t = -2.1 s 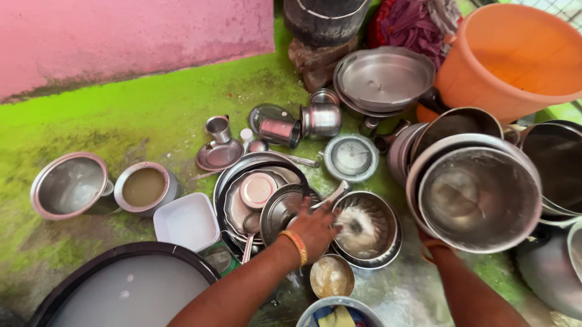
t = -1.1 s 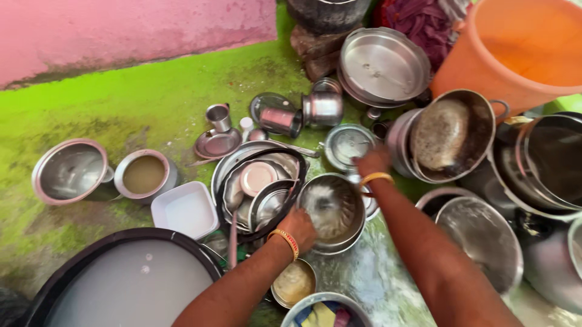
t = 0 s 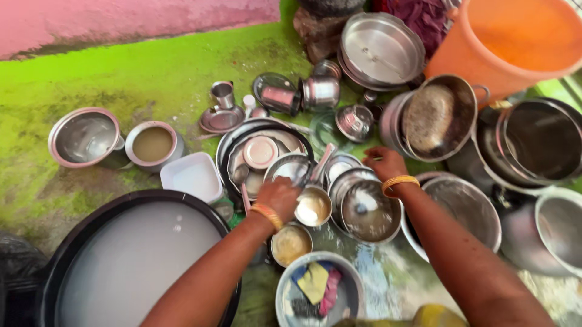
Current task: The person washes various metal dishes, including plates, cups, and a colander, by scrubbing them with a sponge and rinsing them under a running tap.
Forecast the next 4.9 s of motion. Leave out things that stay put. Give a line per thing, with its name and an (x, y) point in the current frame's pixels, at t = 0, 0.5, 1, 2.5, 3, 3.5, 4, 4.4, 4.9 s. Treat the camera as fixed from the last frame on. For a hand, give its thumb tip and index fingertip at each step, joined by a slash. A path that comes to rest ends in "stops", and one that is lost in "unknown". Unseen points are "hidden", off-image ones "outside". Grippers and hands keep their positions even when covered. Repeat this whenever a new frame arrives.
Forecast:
small steel plate: (222, 119) (222, 119) (222, 119) (222, 119) (222, 119) (213, 140) (268, 183) (280, 170) (245, 180)
round plastic soap tub: (319, 292) (319, 292) (319, 292) (319, 292) (319, 292) (319, 292) (319, 292) (319, 292) (319, 305)
small aluminium pot holding a tumbler: hidden outside outside (175, 104) (173, 111) stops
left hand: (295, 202)/(291, 195) (365, 262)/(371, 254) (366, 281)/(367, 267) (205, 189)/(200, 189) (154, 224)/(156, 223) (222, 132)/(227, 121) (189, 193)/(198, 191) (258, 186)/(238, 155) (235, 196)/(220, 182)
right hand: (364, 161)/(367, 152) (444, 258)/(442, 251) outside/(442, 320) (208, 120)/(211, 118) (234, 155)/(228, 145) (239, 154)/(233, 152) (276, 167)/(273, 169) (291, 153)/(287, 151) (314, 286)/(290, 261)

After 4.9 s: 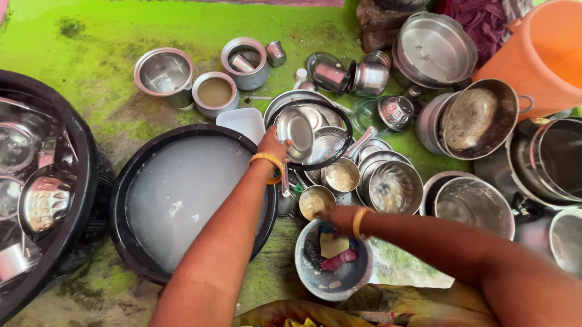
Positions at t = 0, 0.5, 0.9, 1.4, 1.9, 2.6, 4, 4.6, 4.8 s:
small steel plate: (295, 134) (288, 140) (288, 141) (293, 144) (294, 144) (294, 133) (278, 146) (292, 128) (300, 126)
round plastic soap tub: (334, 258) (371, 200) (354, 218) (364, 185) (368, 193) stops
yellow and pink scrubbing sponge: (336, 249) (336, 249) (336, 249) (336, 249) (363, 191) (357, 167) (252, 140) (268, 162) (252, 177)
left hand: (288, 141)/(276, 127) (282, 146)/(272, 135) (281, 146)/(271, 135) (288, 151)/(279, 138) (286, 151)/(280, 141) (288, 148)/(285, 137) (284, 181)/(287, 163) (287, 168)/(286, 154) (287, 171)/(287, 152)
right hand: (336, 236)/(318, 212) (377, 171)/(371, 163) (362, 192)/(358, 182) (368, 159)/(376, 147) (365, 196)/(367, 188) (350, 170)/(368, 161) (252, 149)/(249, 143) (276, 162)/(279, 129) (264, 181)/(255, 153)

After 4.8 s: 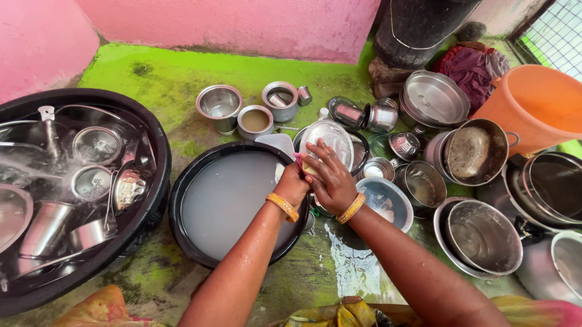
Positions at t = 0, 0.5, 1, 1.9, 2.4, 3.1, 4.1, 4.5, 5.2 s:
small steel plate: (326, 147) (309, 146) (314, 152) (320, 147) (321, 152) (321, 144) (325, 153) (315, 140) (319, 141)
yellow and pink scrubbing sponge: (307, 165) (327, 152) (314, 144) (348, 121) (334, 120) (298, 138) (345, 113) (327, 126) (326, 116)
left hand: (317, 179)/(318, 164) (313, 176)/(310, 154) (321, 182)/(323, 167) (314, 180)/(315, 162) (320, 185)/(323, 164) (314, 175)/(314, 154) (320, 181)/(323, 164) (315, 171)/(316, 154) (315, 171)/(318, 153)
right hand: (309, 176)/(305, 154) (326, 159)/(337, 139) (311, 160)/(312, 137) (343, 120)/(349, 114) (337, 129)/(338, 116) (298, 159)/(290, 150) (345, 120)/(346, 110) (330, 137)/(329, 122) (328, 128)/(331, 116)

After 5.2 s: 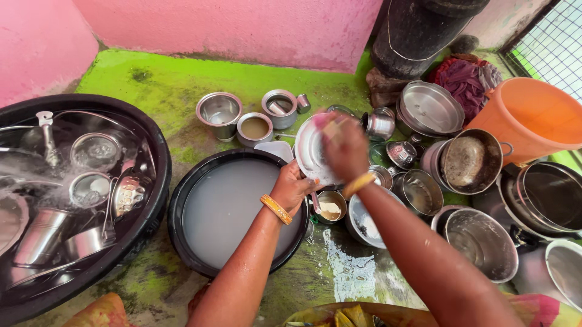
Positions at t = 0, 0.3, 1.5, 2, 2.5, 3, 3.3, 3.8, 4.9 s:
small steel plate: (320, 149) (319, 144) (325, 153) (309, 172) (302, 176) (303, 174) (299, 174) (296, 161) (310, 173)
yellow and pink scrubbing sponge: (328, 125) (343, 119) (349, 123) (332, 157) (300, 168) (304, 170) (305, 170) (279, 178) (300, 147)
left hand: (316, 179)/(318, 161) (312, 174)/(314, 157) (311, 177)/(312, 158) (287, 171)/(301, 152) (285, 177)/(294, 152) (288, 172)/(291, 148) (279, 158)/(286, 147) (274, 153)/(281, 143) (285, 152)/(291, 142)
right hand: (329, 137)/(332, 124) (346, 129)/(346, 115) (349, 124)/(349, 118) (325, 169)/(324, 155) (299, 181)/(296, 153) (307, 183)/(303, 156) (306, 183)/(303, 154) (289, 188)/(284, 159) (291, 172)/(295, 140)

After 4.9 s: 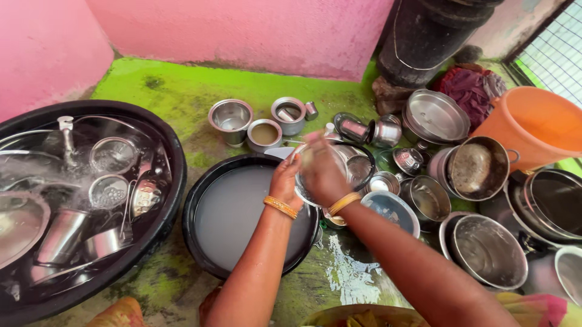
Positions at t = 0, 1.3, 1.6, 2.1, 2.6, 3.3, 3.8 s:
small steel plate: (320, 174) (309, 174) (304, 181) hidden hidden (257, 157) (249, 150)
large steel plate: (344, 159) (344, 159) (344, 159) (344, 159) (344, 159) (344, 159) (333, 118)
yellow and pink scrubbing sponge: (311, 149) (298, 165) (304, 161) (338, 176) (318, 156) hidden hidden
black rubber gasket ring: (343, 168) (343, 168) (343, 168) (343, 168) (343, 168) (343, 168) (340, 151)
left hand: (296, 155)/(301, 144) (287, 157)/(293, 147) (289, 163)/(293, 154) (261, 196)/(259, 194) (266, 196)/(260, 193) (244, 146)/(242, 140) (239, 154)/(225, 144)
right hand: (302, 173)/(307, 143) (297, 181)/(301, 153) (299, 179)/(305, 152) (337, 180)/(334, 167) (317, 159)/(312, 152) (312, 141)/(309, 141) (360, 106)/(360, 102)

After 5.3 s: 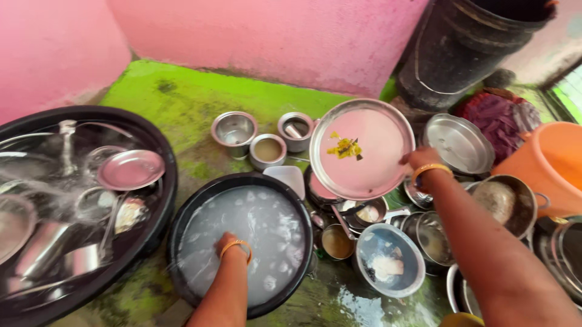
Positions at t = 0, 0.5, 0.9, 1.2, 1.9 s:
large steel plate: (362, 149) (361, 159) (372, 163) (369, 170) (376, 170)
yellow and pink scrubbing sponge: hidden (403, 185) (407, 193) (406, 197) (412, 199)
left hand: (241, 219)/(241, 224) (338, 158)/(340, 154) (246, 210)/(249, 207) (326, 163)/(339, 161) (249, 206)/(253, 206)
right hand: (402, 160)/(407, 156) (399, 175)/(397, 177) (403, 183)/(404, 183) (401, 189)/(402, 188) (408, 190)/(408, 193)

